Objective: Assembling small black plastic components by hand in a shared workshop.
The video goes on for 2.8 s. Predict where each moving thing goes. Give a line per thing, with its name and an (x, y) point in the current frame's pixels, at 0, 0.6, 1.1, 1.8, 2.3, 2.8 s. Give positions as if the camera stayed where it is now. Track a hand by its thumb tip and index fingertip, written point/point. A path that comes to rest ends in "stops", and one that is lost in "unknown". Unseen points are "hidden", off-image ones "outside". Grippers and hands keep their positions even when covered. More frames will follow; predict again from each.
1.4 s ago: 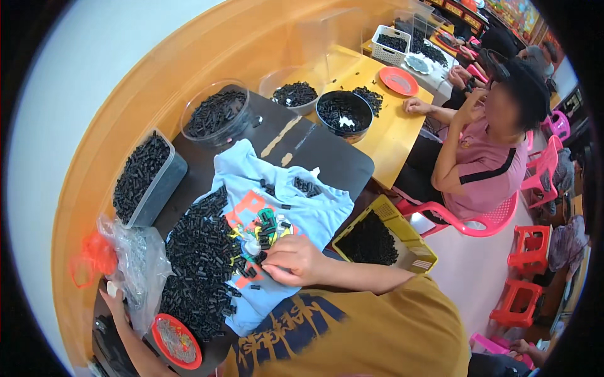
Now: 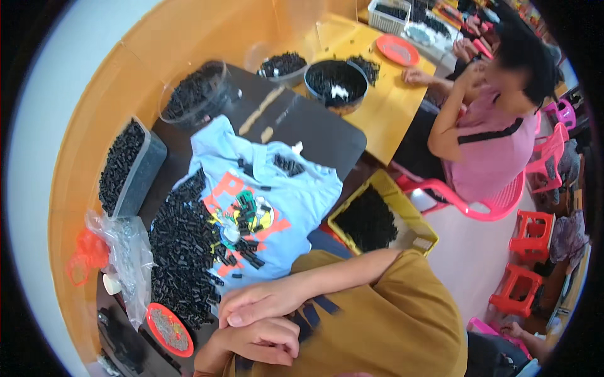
left hand: (288, 366)/(292, 358) (289, 351)/(298, 350) (325, 349)/(328, 346) (292, 320)/(295, 331) (302, 298)/(304, 305) (297, 289)/(299, 296)
right hand: (234, 321)/(231, 329) (284, 306)/(274, 304) (321, 306)/(309, 298) (308, 320)/(297, 298) (372, 90)/(374, 96) (359, 110)/(356, 114)

